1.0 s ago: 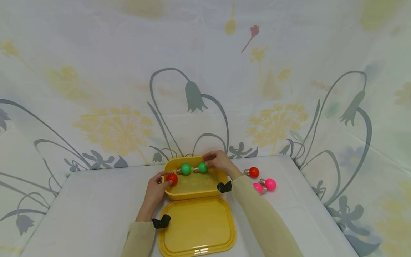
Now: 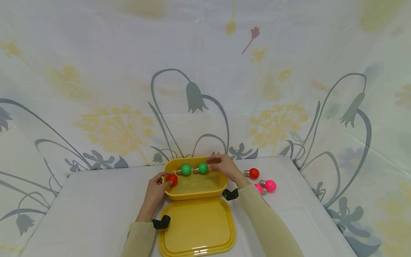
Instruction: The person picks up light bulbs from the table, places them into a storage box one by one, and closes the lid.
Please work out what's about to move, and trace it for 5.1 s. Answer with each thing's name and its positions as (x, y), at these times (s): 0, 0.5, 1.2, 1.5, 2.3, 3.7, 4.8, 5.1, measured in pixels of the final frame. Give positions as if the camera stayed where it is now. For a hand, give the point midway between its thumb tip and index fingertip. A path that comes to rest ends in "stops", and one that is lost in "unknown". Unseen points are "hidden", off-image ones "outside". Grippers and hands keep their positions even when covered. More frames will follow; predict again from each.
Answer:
right hand: (209, 163) (213, 165) (220, 170) (221, 172) (241, 178) (267, 191) (261, 189) (259, 191)

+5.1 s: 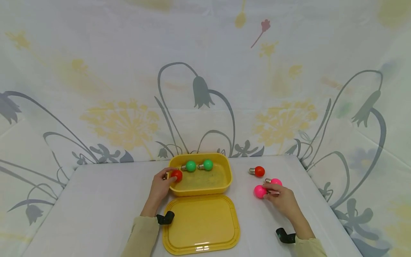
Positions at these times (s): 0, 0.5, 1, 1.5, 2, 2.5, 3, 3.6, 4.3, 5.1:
pink light bulb: (261, 191) (260, 193) (260, 193) (260, 194) (260, 195) (260, 196) (260, 196) (258, 194) (255, 190) (250, 187)
right hand: (264, 190) (263, 191) (262, 192) (260, 192) (260, 193) (260, 193) (260, 194) (258, 191) (255, 188) (250, 183)

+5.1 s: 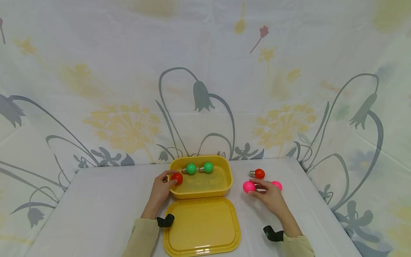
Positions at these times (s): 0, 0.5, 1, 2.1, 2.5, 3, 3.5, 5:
pink light bulb: (250, 188) (247, 184) (242, 181) (227, 174) (222, 170) (216, 166) (212, 163) (197, 166)
right hand: (250, 185) (247, 182) (243, 179) (228, 172) (223, 168) (217, 164) (213, 162) (199, 163)

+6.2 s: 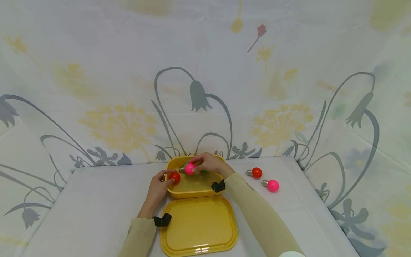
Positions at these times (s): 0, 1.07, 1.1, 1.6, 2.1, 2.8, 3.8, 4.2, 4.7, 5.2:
pink light bulb: (191, 168) (190, 176) (190, 176) (190, 178) (189, 181) (193, 188) stops
right hand: (193, 167) (191, 173) (191, 173) (191, 175) (191, 176) (191, 174) (194, 168) (197, 167) (202, 168) (207, 169)

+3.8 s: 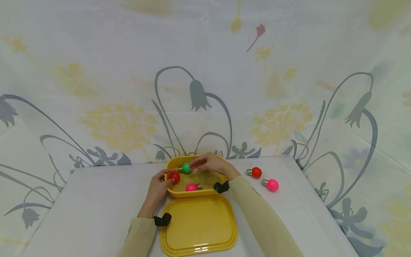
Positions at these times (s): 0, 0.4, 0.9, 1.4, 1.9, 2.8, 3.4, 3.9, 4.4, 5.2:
right hand: (194, 168) (197, 166) (202, 167) (207, 169) (214, 169) (228, 170) (241, 172) (255, 176) (267, 176) (275, 180)

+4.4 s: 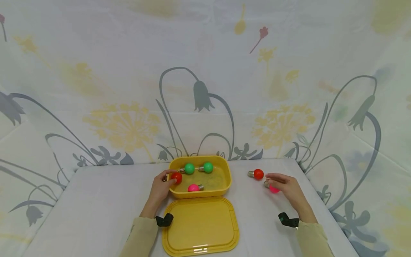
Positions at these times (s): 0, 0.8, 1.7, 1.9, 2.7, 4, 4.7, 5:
right hand: (269, 177) (277, 181) (274, 184) stops

